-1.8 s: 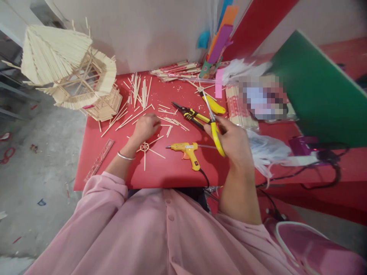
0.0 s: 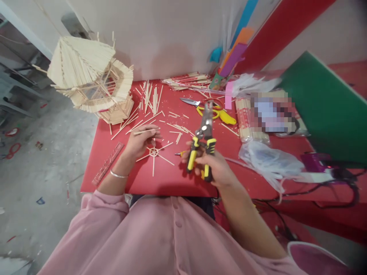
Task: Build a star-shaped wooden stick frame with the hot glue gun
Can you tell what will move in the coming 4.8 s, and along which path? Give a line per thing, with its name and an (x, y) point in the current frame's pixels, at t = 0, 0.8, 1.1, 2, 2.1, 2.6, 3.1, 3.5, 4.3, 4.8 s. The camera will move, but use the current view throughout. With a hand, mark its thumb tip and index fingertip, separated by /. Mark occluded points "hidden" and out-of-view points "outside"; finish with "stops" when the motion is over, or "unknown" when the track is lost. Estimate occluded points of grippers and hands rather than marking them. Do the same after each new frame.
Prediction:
black and yellow cutting pliers: (204, 139) (172, 170) (171, 168) (163, 171) (163, 173) (163, 176) (167, 179) (170, 182) (170, 178) (171, 174)
thin wooden stick: (146, 131) (150, 152) (149, 155) (146, 160) (145, 163) (142, 168) (142, 160) (145, 160) (148, 154) (147, 152)
left hand: (155, 132)/(157, 129) (154, 154)/(153, 154) (150, 158)/(152, 154) (148, 161)/(151, 162) (147, 163)/(149, 168) (147, 168)/(145, 176) (145, 163)/(147, 170) (149, 161)/(146, 169) (152, 155)/(147, 165) (149, 152)/(150, 158)
right hand: (195, 159)/(186, 146) (177, 187)/(173, 162) (177, 181)/(177, 156) (169, 184)/(166, 161) (168, 185)/(164, 162) (170, 190)/(165, 165) (173, 195)/(166, 170) (174, 197)/(165, 183) (177, 200)/(171, 191) (175, 196)/(165, 183)

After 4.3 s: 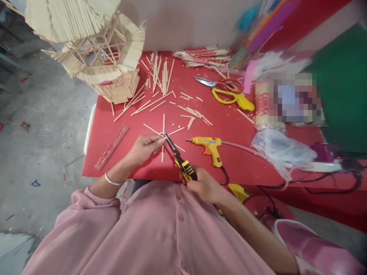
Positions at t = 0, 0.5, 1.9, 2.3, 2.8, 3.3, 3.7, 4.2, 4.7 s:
black and yellow cutting pliers: (183, 164) (185, 160) (177, 153) (176, 155) (176, 157) (181, 160) (181, 164) (184, 149) (179, 156)
thin wooden stick: (163, 137) (160, 135) (161, 138) (160, 141) (159, 146) (159, 137) (160, 137) (158, 131) (162, 132)
left hand: (170, 139)/(160, 149) (165, 135)/(163, 142) (167, 139)/(164, 146) (166, 142)/(159, 152) (167, 148)/(162, 155) (163, 138)/(161, 143) (163, 139)/(163, 143) (161, 129)/(157, 137) (167, 132)/(162, 139)
right hand: (191, 186)/(184, 177) (191, 182)/(178, 169) (181, 168)/(178, 146) (181, 168)/(175, 147) (181, 170)/(178, 147) (186, 176)/(178, 155) (185, 180)/(177, 171) (189, 165)/(171, 157) (182, 176)/(173, 169)

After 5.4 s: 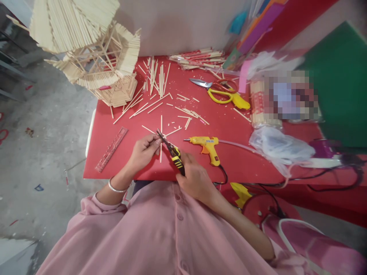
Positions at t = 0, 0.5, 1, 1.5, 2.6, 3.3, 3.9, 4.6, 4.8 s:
black and yellow cutting pliers: (175, 154) (175, 155) (175, 155) (176, 156) (182, 160) (173, 158) (180, 150) (176, 154) (176, 154)
thin wooden stick: (159, 138) (160, 139) (159, 140) (159, 144) (161, 135) (159, 132) (155, 130) (161, 136) (161, 137)
left hand: (164, 140)/(160, 147) (164, 141)/(160, 149) (166, 140)/(163, 149) (166, 144)/(163, 153) (165, 135)/(163, 142) (158, 132)/(155, 143) (155, 132)/(155, 137) (166, 135)/(163, 142) (166, 137)/(163, 143)
right hand: (181, 171)/(176, 149) (182, 170)/(178, 148) (181, 170)/(174, 148) (182, 172)/(176, 151) (186, 174)/(176, 161) (179, 180)/(167, 168) (184, 168)/(177, 159) (182, 170)/(173, 150) (182, 170)/(176, 148)

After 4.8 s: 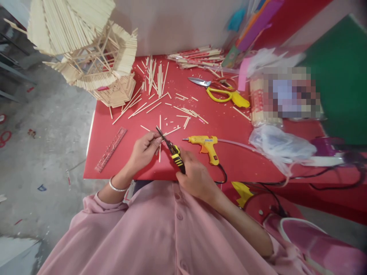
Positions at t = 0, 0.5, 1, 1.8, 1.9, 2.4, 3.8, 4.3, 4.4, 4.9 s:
black and yellow cutting pliers: (175, 154) (175, 154) (175, 153) (176, 153) (176, 154) (185, 155) hidden (230, 115) stops
left hand: (163, 137)/(161, 143) (163, 139)/(161, 146) (164, 138)/(161, 145) (164, 141)/(162, 149) (163, 144)/(161, 150) (162, 140)/(161, 148) (154, 58)/(154, 58) (161, 57)/(164, 56) (168, 72)/(170, 71) (154, 128)/(154, 128)
right hand: (181, 169)/(175, 147) (180, 169)/(175, 145) (181, 169)/(175, 145) (183, 169)/(174, 144) (183, 170)/(174, 145) (186, 169)/(177, 153) (211, 102)/(211, 94) (227, 113)/(219, 112) (228, 130)/(220, 131) (209, 155)/(212, 148)

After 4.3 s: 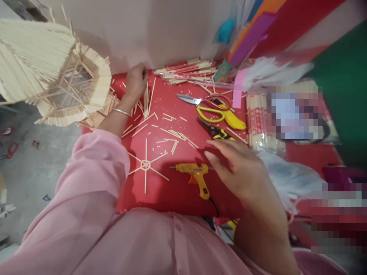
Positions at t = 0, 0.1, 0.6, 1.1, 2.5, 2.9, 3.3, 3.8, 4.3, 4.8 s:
yellow hot glue gun: (196, 173) (196, 173) (196, 172) (181, 177) (167, 157) (167, 158) (167, 158) (172, 160) (210, 177) (204, 176)
left hand: (144, 77)/(148, 76) (151, 96)/(153, 94) (136, 159)/(137, 159) (136, 160)/(138, 160) (139, 161)/(139, 161) (138, 161)/(140, 160) (139, 162)/(141, 161) (140, 163)/(143, 163) (141, 165)/(142, 164) (143, 167)/(142, 166)
right hand: (210, 153)/(204, 145) (213, 170)/(208, 165) (199, 186)/(203, 175) (182, 191)/(187, 183) (168, 168)/(174, 161) (168, 169)/(173, 162) (168, 169)/(173, 162) (165, 171)/(175, 166) (203, 191)/(206, 189) (148, 168)/(148, 163)

